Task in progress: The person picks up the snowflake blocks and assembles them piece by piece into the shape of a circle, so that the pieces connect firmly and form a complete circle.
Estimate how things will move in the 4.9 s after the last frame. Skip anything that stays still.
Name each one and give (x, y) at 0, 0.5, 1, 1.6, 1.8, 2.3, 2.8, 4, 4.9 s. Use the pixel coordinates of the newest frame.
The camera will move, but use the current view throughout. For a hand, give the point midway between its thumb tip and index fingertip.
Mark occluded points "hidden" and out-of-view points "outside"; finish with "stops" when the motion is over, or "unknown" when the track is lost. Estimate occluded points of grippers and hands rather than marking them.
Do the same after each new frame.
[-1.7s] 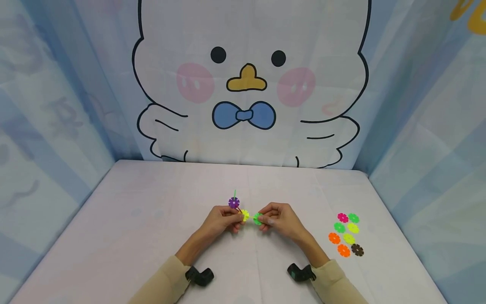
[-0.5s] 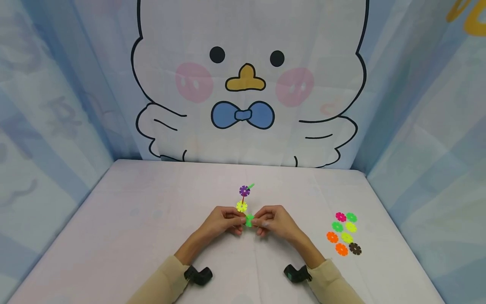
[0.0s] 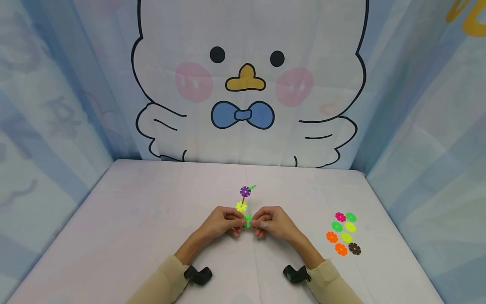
green snowflake block: (351, 217) (351, 217) (350, 216) (350, 215) (350, 215) (351, 214) (346, 212) (261, 223) (254, 222)
right hand: (253, 222) (277, 211) (329, 208) (352, 215) (352, 216) (353, 214) (350, 211) (265, 222) (258, 222)

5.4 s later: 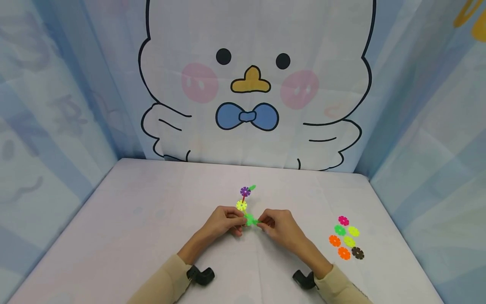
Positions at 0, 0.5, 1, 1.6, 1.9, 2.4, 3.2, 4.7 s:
pink snowflake block: (343, 220) (343, 220) (343, 220) (343, 220) (343, 220) (343, 219) (344, 219) (276, 222)
right hand: (259, 224) (256, 224) (257, 221) (290, 217) (326, 212) (346, 222) (347, 221) (277, 222)

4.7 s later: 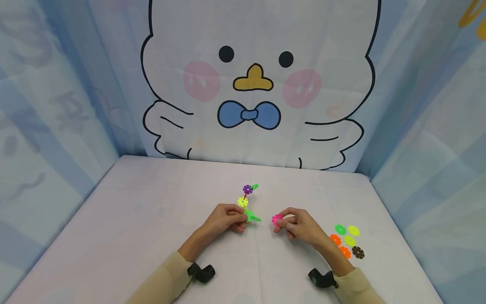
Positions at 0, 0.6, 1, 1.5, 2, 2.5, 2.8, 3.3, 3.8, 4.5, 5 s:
multicolored snowflake block chain: (243, 201) (243, 202) (243, 202) (243, 203) (244, 200) (249, 195) stops
green snowflake block: (250, 216) (250, 216) (250, 217) (249, 217) (249, 214) (248, 209) (247, 207) stops
green snowflake block: (257, 219) (257, 219) (256, 220) (255, 221) (254, 219) (252, 216) (251, 214) stops
pink snowflake block: (277, 220) (266, 222) (264, 224) (263, 224) (261, 224) (258, 223) (254, 222) stops
right hand: (278, 221) (269, 224) (267, 223) (267, 225) (264, 223) (262, 221) (258, 222) (257, 223) (280, 218) (337, 227) (341, 229)

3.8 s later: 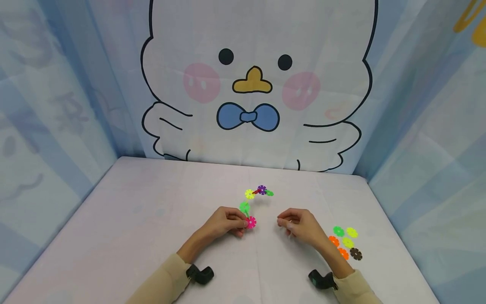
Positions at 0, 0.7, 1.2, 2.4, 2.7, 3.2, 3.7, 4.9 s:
green snowflake block: (339, 231) (339, 229) (339, 229) (316, 222) (298, 220) (269, 223) (260, 223) (257, 222)
right hand: (279, 220) (336, 229) (339, 230) (317, 223) (300, 220) (271, 225) (263, 227) (258, 224)

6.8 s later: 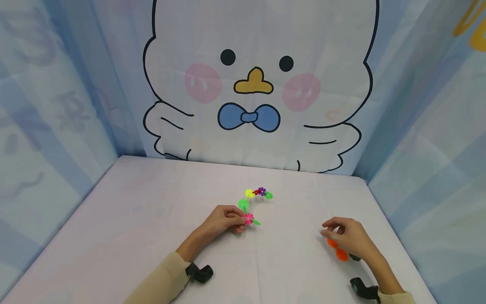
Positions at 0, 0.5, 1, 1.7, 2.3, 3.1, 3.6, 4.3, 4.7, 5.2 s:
multicolored snowflake block chain: (250, 194) (250, 195) (250, 195) (250, 194) (250, 194) (251, 194) (251, 194) (253, 196) (261, 190) (258, 192)
green snowflake block: (243, 204) (243, 205) (243, 205) (244, 205) (243, 205) (244, 205) (244, 205) (245, 204) (252, 194) (248, 194)
green snowflake block: (246, 211) (246, 212) (245, 212) (246, 212) (246, 212) (246, 212) (247, 212) (247, 211) (250, 200) (246, 200)
pink snowflake block: (249, 219) (249, 219) (249, 220) (248, 220) (249, 220) (249, 220) (248, 219) (248, 219) (249, 207) (244, 207)
green snowflake block: (257, 222) (257, 223) (257, 223) (257, 223) (257, 223) (256, 224) (255, 224) (253, 223) (253, 213) (248, 215)
orange snowflake block: (332, 242) (332, 242) (333, 242) (315, 236) (282, 232) (264, 229) (262, 229) (259, 229) (257, 221) (251, 221)
right hand: (321, 230) (332, 241) (332, 241) (319, 233) (287, 230) (268, 228) (265, 229) (263, 228) (261, 223) (255, 225)

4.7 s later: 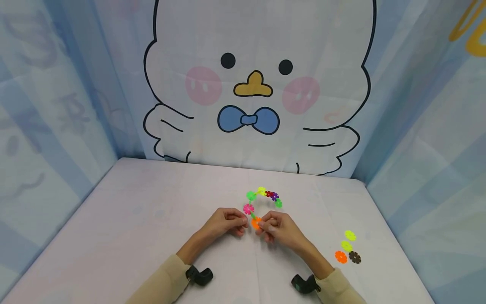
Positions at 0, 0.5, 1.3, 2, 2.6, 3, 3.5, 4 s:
yellow snowflake block: (350, 236) (350, 236) (350, 236) (349, 233) (350, 234) (351, 233) (323, 223) (284, 223)
right hand: (261, 225) (254, 227) (296, 223) (351, 232) (350, 232) (351, 233) (321, 225) (284, 227)

